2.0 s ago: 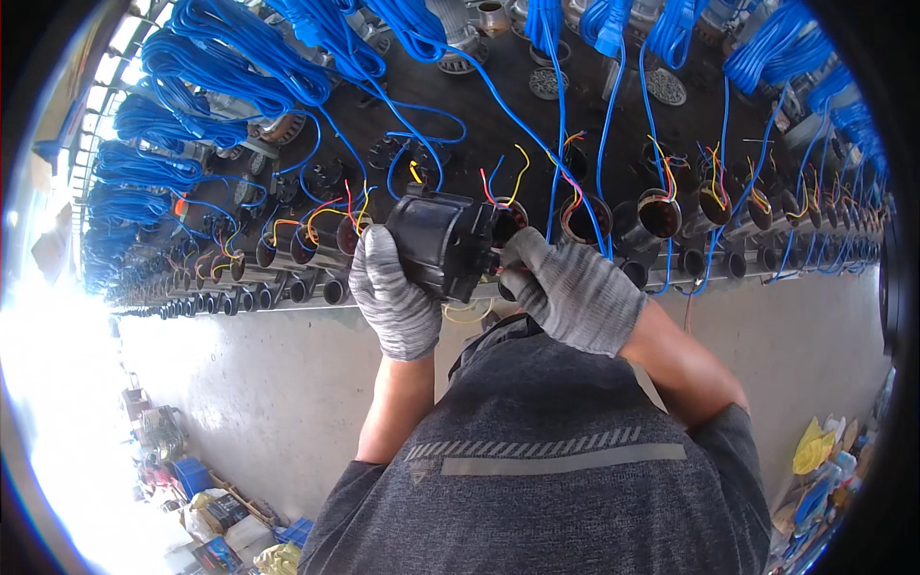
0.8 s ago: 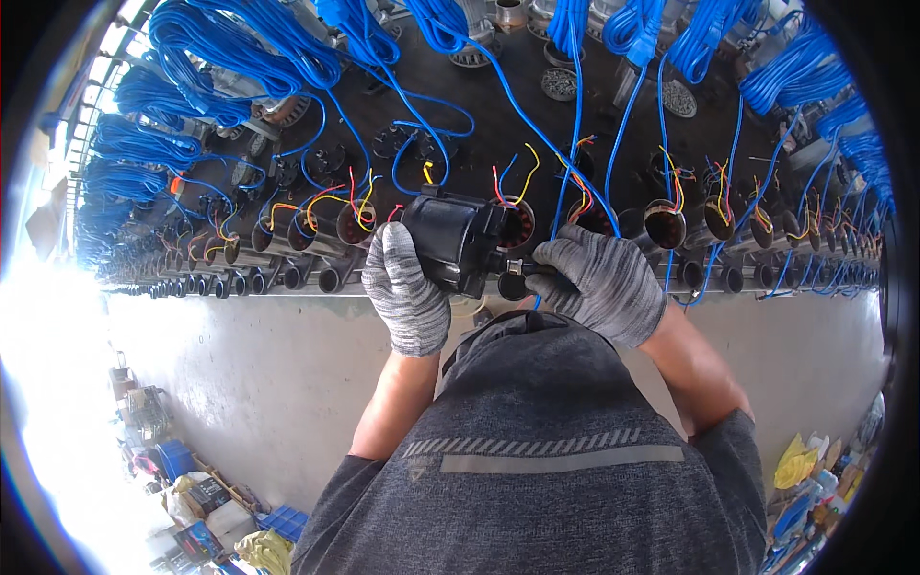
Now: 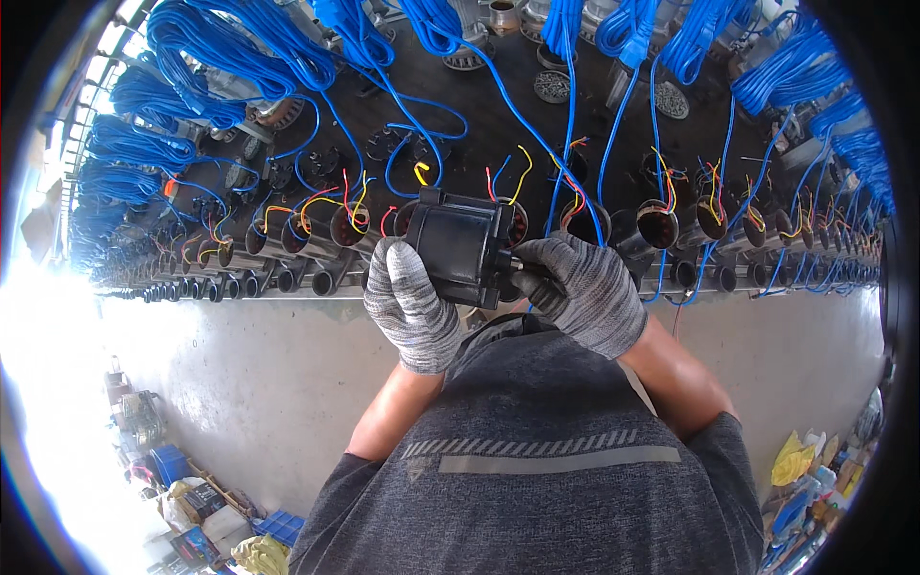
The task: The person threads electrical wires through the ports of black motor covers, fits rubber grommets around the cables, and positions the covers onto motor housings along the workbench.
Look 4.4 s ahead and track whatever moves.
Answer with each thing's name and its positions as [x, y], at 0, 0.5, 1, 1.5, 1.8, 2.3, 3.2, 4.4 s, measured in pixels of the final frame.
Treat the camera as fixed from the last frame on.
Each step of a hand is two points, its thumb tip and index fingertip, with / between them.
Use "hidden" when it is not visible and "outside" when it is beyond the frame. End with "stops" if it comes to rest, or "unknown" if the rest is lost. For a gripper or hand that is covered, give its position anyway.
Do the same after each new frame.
black motor cover: [457, 250] [459, 259] [450, 255] [456, 253] [463, 264] [473, 259] [491, 142] [486, 141]
blue power cable: [538, 139] [539, 142] [535, 139] [533, 135] [539, 135] [529, 131] [519, 87] [505, 104]
blue power cable: [572, 122] [572, 122] [572, 122] [572, 122] [572, 122] [572, 122] [572, 122] [675, 132]
left hand: [414, 255]/[407, 234] [404, 268]/[432, 256] [383, 261]/[401, 246] [428, 263]/[422, 250] [406, 267]/[425, 254] [447, 272]/[427, 239] [394, 287]/[403, 278] [575, 194]/[581, 192]
right hand: [521, 278]/[526, 253] [520, 285]/[520, 269] [512, 286]/[515, 260] [513, 281]/[524, 254] [509, 300]/[507, 284] [514, 282]/[508, 277] [489, 128]/[510, 129] [663, 217]/[644, 212]

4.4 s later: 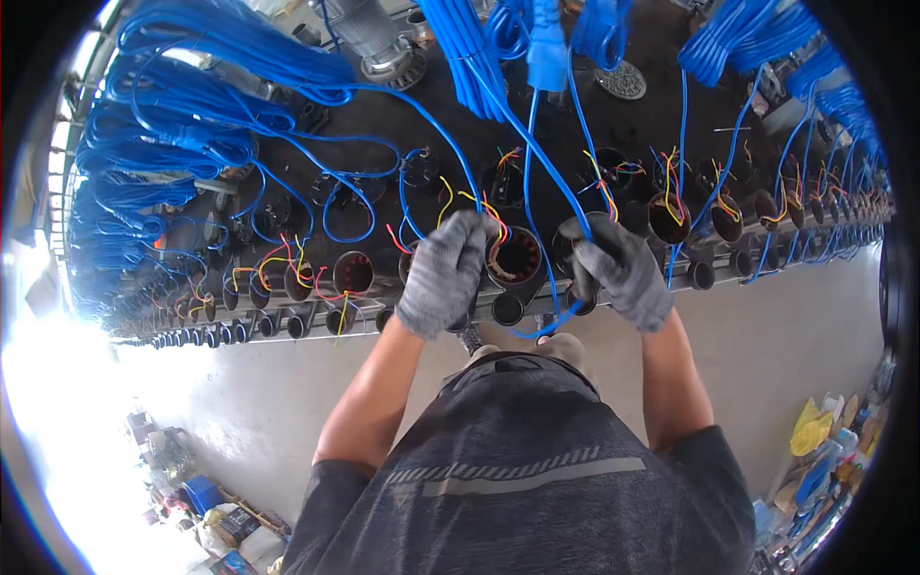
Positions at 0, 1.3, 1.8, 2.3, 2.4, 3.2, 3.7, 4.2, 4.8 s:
black motor cover: [503, 184] hidden [472, 159] [393, 217] [393, 241] [335, 299] [335, 319] [332, 327] [324, 331]
blue power cable: [546, 165] [530, 265] [539, 270] [617, 247] [573, 237] [375, 239] [332, 256] [273, 300] [247, 294]
left hand: [482, 232]/[491, 227] [527, 188]/[500, 174] [472, 143]/[463, 148] [337, 224]/[336, 201] [321, 254]/[329, 221] [289, 312]/[297, 270] [301, 327]/[305, 301] [305, 331]/[310, 311] [307, 337]/[315, 317]
right hand: [583, 247]/[566, 239] [631, 378]/[629, 378] [667, 378]/[666, 373] [770, 303]/[757, 268] [752, 261]/[751, 238] [521, 277]/[496, 247] [484, 269]/[473, 239] [462, 316]/[449, 314] [461, 313]/[431, 292]

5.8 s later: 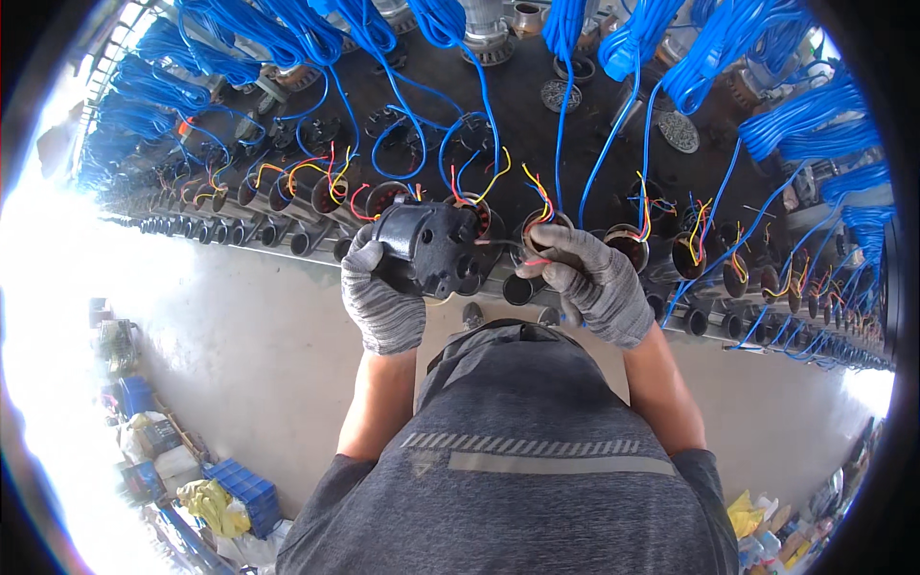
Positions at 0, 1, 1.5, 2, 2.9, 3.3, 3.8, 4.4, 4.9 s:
black motor cover: [427, 246] [406, 233] [404, 231] [413, 233] [451, 246] [430, 239] [429, 240] [446, 251] [434, 243]
left hand: [372, 247]/[381, 223] [340, 235]/[358, 206] [343, 233]/[356, 208] [349, 232]/[368, 204] [394, 240]/[412, 220] [380, 233]/[389, 217] [383, 241]/[385, 222] [396, 248]/[397, 227] [381, 244]/[377, 225]
right hand: [551, 267]/[534, 247] [543, 273]/[542, 242] [538, 283]/[515, 248] [513, 291]/[490, 264] [497, 265]/[490, 211] [524, 304]/[521, 280] [532, 287]/[535, 261] [510, 288]/[513, 271] [512, 287]/[493, 244]

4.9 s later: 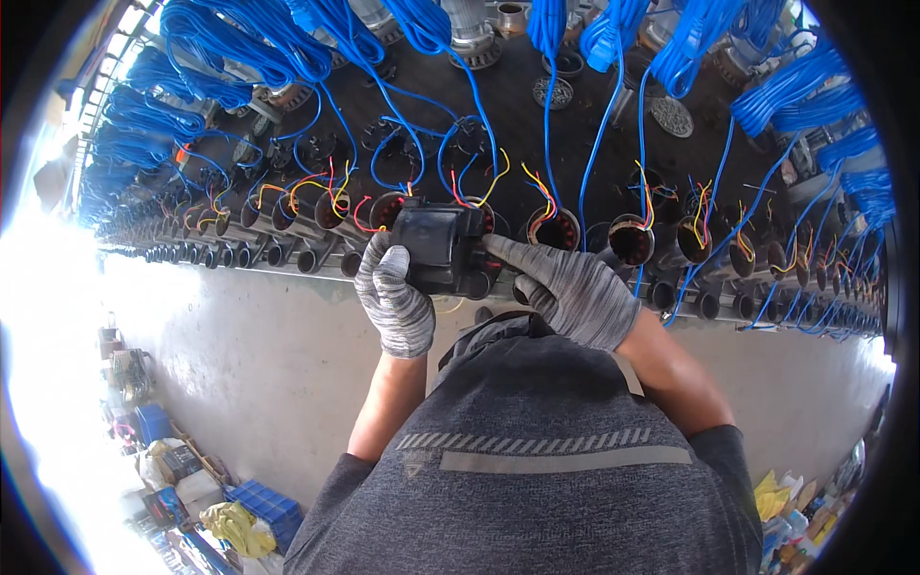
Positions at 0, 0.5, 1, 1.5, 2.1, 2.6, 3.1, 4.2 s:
black motor cover: [440, 249] [439, 247] [445, 251] [464, 256] [454, 250] [452, 253] [409, 250] [343, 281]
blue power cable: [546, 144] [552, 143] [557, 147] [544, 152] [550, 152] [542, 154] [563, 175] [575, 195]
left hand: [387, 254]/[382, 235] [397, 253]/[397, 235] [406, 256]/[408, 239] [423, 256]/[430, 242] [392, 237]/[417, 227] [419, 243]/[422, 233] [345, 241]/[373, 217] [278, 279]/[306, 250]
right hand: [521, 285]/[498, 244] [525, 287]/[499, 260] [503, 279]/[500, 264] [506, 280]/[505, 271] [539, 303]/[535, 255] [534, 293]/[537, 274] [608, 201]/[593, 178] [589, 289]/[578, 286]

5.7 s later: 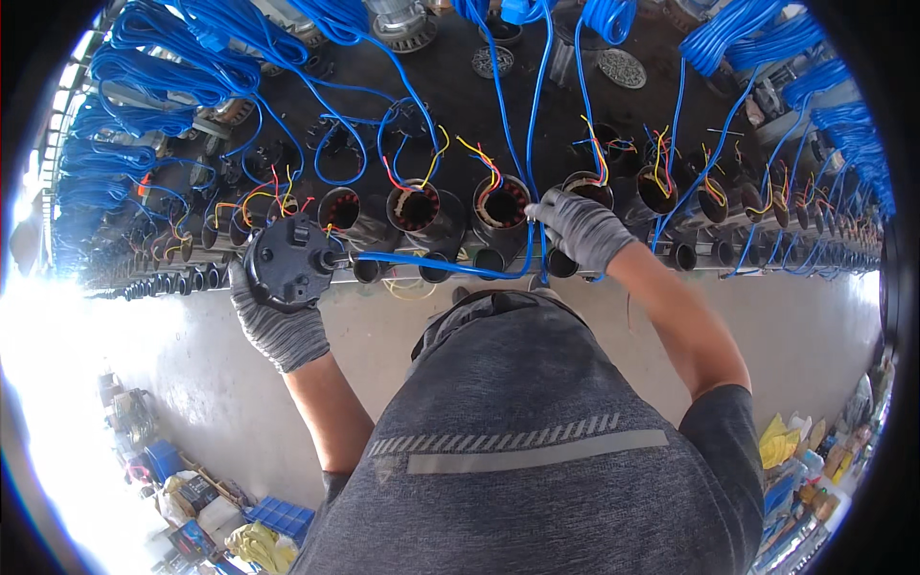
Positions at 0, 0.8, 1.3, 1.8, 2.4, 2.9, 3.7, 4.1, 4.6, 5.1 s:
black motor cover: [293, 263] [266, 294] [252, 281] [331, 267] [348, 265] [376, 263] [382, 265] [371, 262] [390, 269] [382, 260]
blue power cable: [517, 165] [514, 161] [516, 155] [474, 130] [470, 132] [474, 130] [478, 128] [481, 126] [479, 130] [492, 130]
left hand: [228, 268]/[253, 240] [208, 303]/[232, 271] [198, 293]/[216, 261] [263, 279]/[286, 242] [295, 277]/[316, 244] [319, 270]/[339, 243] [340, 288]/[354, 257] [318, 280]/[341, 242] [345, 300]/[359, 256] [340, 282]/[350, 248]
right hand: [555, 230]/[534, 214] [542, 253]/[531, 239] [548, 284]/[539, 257] [433, 277]/[431, 252] [435, 281]/[429, 250] [461, 274]/[458, 244] [457, 269]/[455, 247] [455, 269]/[454, 242] [463, 263]/[462, 245] [452, 267]/[455, 238]

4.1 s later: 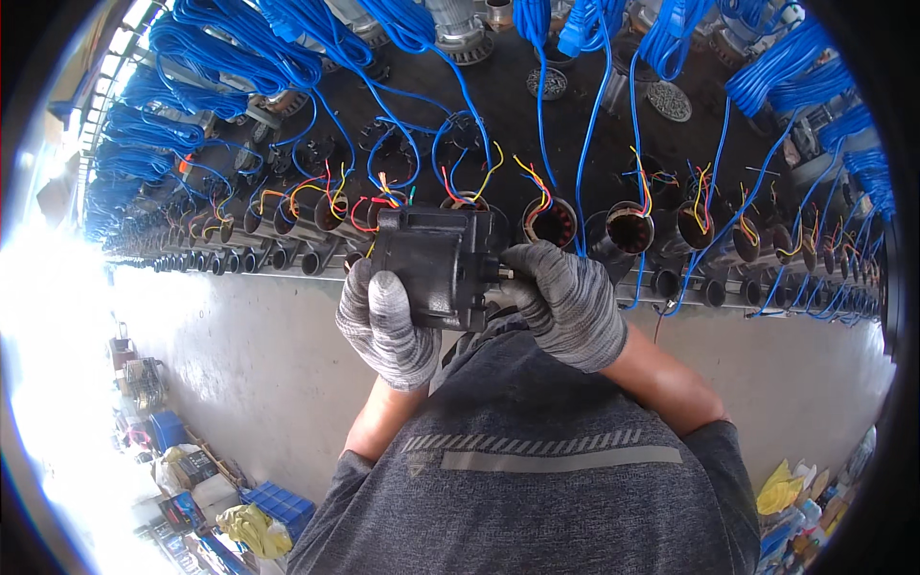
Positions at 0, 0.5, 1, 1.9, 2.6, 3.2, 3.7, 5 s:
black motor cover: [431, 267] [447, 276] [441, 266] [454, 271] [486, 251] [539, 228] [500, 234] [529, 113]
blue power cable: [543, 151] [541, 154] [553, 156] [549, 161] [528, 140] [516, 104] [533, 115] [566, 107]
left hand: [380, 278]/[402, 245] [408, 300]/[419, 261] [402, 283]/[411, 251] [417, 285]/[428, 257] [444, 241]/[457, 239] [514, 272]/[505, 277] [472, 250]/[478, 237] [443, 307]/[442, 300]
right hand: [506, 284]/[507, 257] [514, 279]/[513, 261] [504, 281]/[509, 254] [508, 284]/[517, 261] [524, 285]/[535, 254] [545, 264]/[543, 252] [546, 228]/[533, 227] [537, 112]/[536, 121]

